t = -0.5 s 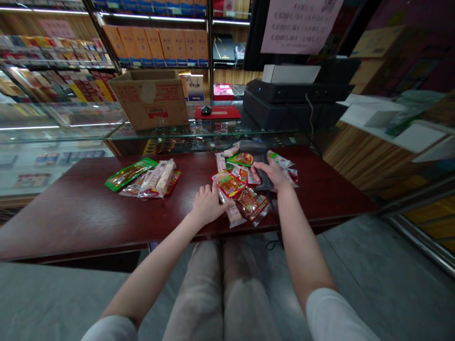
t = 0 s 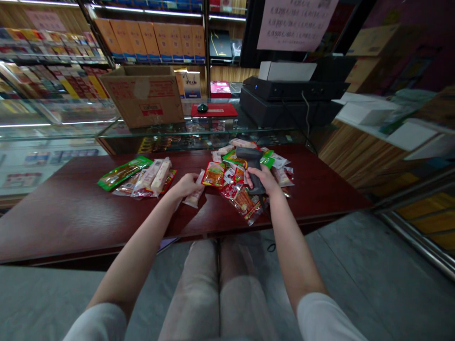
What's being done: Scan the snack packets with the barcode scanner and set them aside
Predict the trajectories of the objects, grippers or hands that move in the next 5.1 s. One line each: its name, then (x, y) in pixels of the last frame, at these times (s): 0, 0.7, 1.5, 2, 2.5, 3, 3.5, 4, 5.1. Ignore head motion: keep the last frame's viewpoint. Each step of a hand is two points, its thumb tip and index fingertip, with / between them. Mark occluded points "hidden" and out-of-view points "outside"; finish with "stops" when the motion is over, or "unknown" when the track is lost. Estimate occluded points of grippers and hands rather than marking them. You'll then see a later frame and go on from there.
dark gray barcode scanner: (252, 166) (249, 169) (254, 167) (253, 167) (247, 171) (247, 173) (256, 166) (258, 165) (260, 164)
white wrapped snack bar: (196, 189) (196, 166) (172, 172) (170, 179) stops
small red-orange snack packet: (214, 174) (214, 174) (214, 174) (208, 167) (200, 158) (199, 157) (176, 169) (171, 165) hidden
large red and clear snack packet: (242, 200) (242, 200) (242, 200) (242, 200) (242, 200) (242, 200) (242, 200) (242, 200) (189, 160)
left hand: (204, 188)/(204, 181) (200, 169)/(198, 161) (188, 174)/(184, 163) (208, 171)/(204, 168) (202, 161)/(196, 160) (200, 160)/(197, 158) (174, 163)/(171, 158) (185, 171)/(184, 166) (167, 150)/(176, 150)
right hand: (247, 168)/(250, 172) (241, 176)/(248, 182) (248, 172)/(249, 173) (248, 172)/(247, 172) (242, 178)/(246, 181) (242, 180)/(247, 183) (250, 172)/(249, 170) (252, 171)/(251, 169) (254, 170)/(253, 168)

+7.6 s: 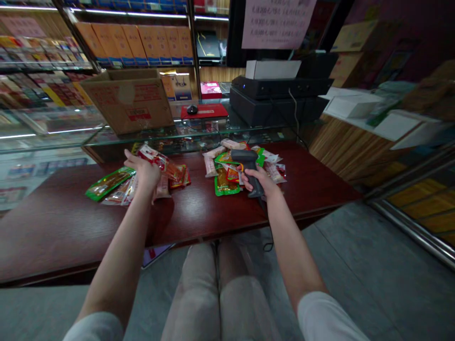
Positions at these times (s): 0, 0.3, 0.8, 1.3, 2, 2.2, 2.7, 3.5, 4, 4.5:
dark gray barcode scanner: (249, 167) (248, 167) (247, 166) (244, 159) (228, 163) (226, 164) (226, 165) (238, 160) stops
large red and clear snack packet: (158, 164) (140, 173) stops
white wrapped snack bar: (210, 166) (210, 166) (205, 162) (190, 157) (187, 154) (189, 153) (190, 155) (152, 165) (146, 177) (154, 176)
left hand: (156, 165)/(128, 150) (198, 167)/(187, 157) (206, 170)/(201, 164) (188, 164)/(192, 158) (188, 168)/(181, 154) (185, 170)/(181, 158) (183, 171)/(183, 159) (179, 171)/(176, 159) (172, 179)/(169, 175) (213, 162)/(209, 158)
right hand: (244, 171)/(243, 171) (243, 171)/(241, 171) (243, 172)/(243, 172) (236, 160)/(235, 164) (225, 166)/(222, 167) (223, 169)/(222, 168) (220, 170)/(225, 173) (234, 160)/(235, 163) (229, 162)/(230, 163) (230, 161)/(229, 162)

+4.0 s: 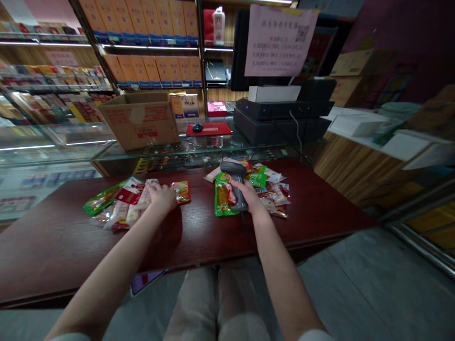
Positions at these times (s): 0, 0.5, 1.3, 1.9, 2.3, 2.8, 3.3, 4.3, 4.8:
dark gray barcode scanner: (236, 177) (236, 178) (228, 188) (227, 187) (227, 187) (231, 185) (256, 172) (254, 167) (253, 183)
white wrapped snack bar: (213, 174) (216, 173) (184, 186) (185, 185) (188, 183) (152, 190) (173, 185) (168, 216) (168, 216)
white wrapped snack bar: (224, 170) (224, 170) (224, 170) (224, 170) (224, 170) (224, 170) (224, 170) (201, 168) (177, 194)
left hand: (173, 195)/(171, 191) (215, 178)/(211, 174) (177, 184)/(186, 184) (182, 194)/(180, 179) (181, 195)/(183, 183) (155, 194)/(149, 186) (178, 188)/(175, 182) (206, 171)/(197, 165) (194, 191)/(184, 183)
right hand: (230, 181)/(232, 182) (231, 181)/(230, 181) (223, 192)/(224, 191) (222, 194)/(222, 193) (220, 194)/(224, 192) (224, 190)/(224, 190) (249, 174)/(248, 176) (247, 167)/(248, 168) (246, 187)/(244, 187)

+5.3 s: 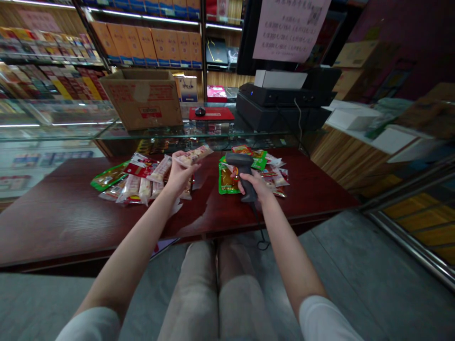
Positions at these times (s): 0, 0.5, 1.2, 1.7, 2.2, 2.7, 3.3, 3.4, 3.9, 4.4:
dark gray barcode scanner: (244, 170) (228, 169) (233, 167) (233, 168) (234, 166) (234, 166) (254, 151) (257, 148) (269, 156) (273, 155)
white wrapped snack bar: (194, 155) (192, 158) (195, 156) (183, 148) (192, 158) (196, 158) (176, 163) (178, 170) (165, 172) (165, 172)
green-edged snack packet: (237, 161) (237, 161) (237, 161) (237, 161) (237, 161) (237, 161) (237, 161) (237, 161) (237, 161) (248, 162)
left hand: (197, 167)/(185, 157) (191, 173)/(183, 162) (181, 161)/(180, 161) (173, 160)/(177, 158) (184, 166)/(191, 166) (185, 165)/(192, 166) (192, 174)/(191, 162) (198, 179)/(198, 168) (202, 174)/(198, 164) (232, 164)/(235, 161)
right hand: (239, 174)/(237, 174) (224, 173)/(222, 171) (232, 171)/(226, 172) (231, 172)/(226, 170) (231, 170)/(224, 171) (230, 170)/(227, 171) (252, 156)/(245, 157) (253, 153)/(250, 154) (267, 156)/(260, 154) (272, 158)/(263, 153)

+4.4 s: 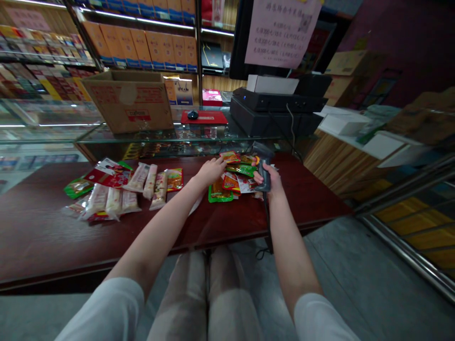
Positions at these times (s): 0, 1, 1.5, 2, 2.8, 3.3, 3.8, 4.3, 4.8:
dark gray barcode scanner: (264, 161) (228, 166) (226, 169) (215, 175) (242, 163) (249, 158) (251, 157) (248, 159) (234, 163)
green-edged snack packet: (238, 169) (162, 157) (160, 170) (157, 169) (163, 171) (150, 174) stops
small red-orange snack packet: (230, 157) (230, 157) (230, 157) (230, 157) (230, 157) (230, 157) (218, 156) (206, 154) (177, 152)
left hand: (223, 170)/(226, 167) (167, 164)/(167, 161) (167, 163)/(177, 160) (162, 162)/(178, 157) (161, 173)/(149, 157) (184, 184)/(176, 177) unknown
right hand: (263, 164)/(255, 159) (224, 170)/(226, 172) (222, 174)/(221, 172) (213, 183)/(211, 180) (239, 166)/(237, 167) (245, 162)/(243, 161) (247, 161)/(244, 160) (244, 162)/(241, 163) (231, 170)/(234, 170)

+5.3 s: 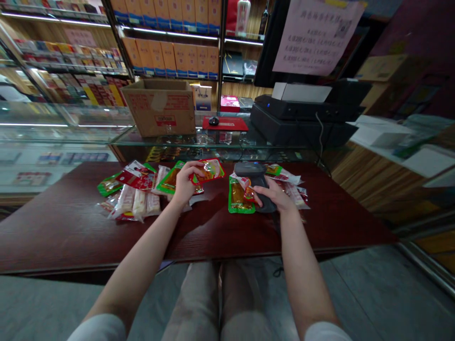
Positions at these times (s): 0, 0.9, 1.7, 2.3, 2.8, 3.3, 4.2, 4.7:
dark gray barcode scanner: (256, 178) (257, 179) (268, 174) (281, 169) (283, 168) (266, 175) (252, 177) (244, 185)
small red-orange snack packet: (209, 170) (205, 175) (192, 180) (198, 179) (198, 179) hidden hidden hidden
red and clear spicy strip packet: (258, 171) (258, 171) (258, 171) (258, 171) (265, 167) (210, 159) (188, 164) (188, 167)
left hand: (203, 175)/(203, 178) (200, 179)/(200, 166) (186, 175)/(192, 170) (236, 166)/(229, 164) (250, 163)/(247, 161) (202, 178)/(209, 160) (200, 170)/(197, 169) (191, 163)/(198, 164)
right hand: (253, 187)/(252, 183) (254, 189)/(250, 182) (263, 182)/(259, 178) (275, 168)/(274, 167) (279, 170)/(277, 169) (260, 178)/(261, 178) (249, 186)/(246, 184) (242, 197)/(240, 193)

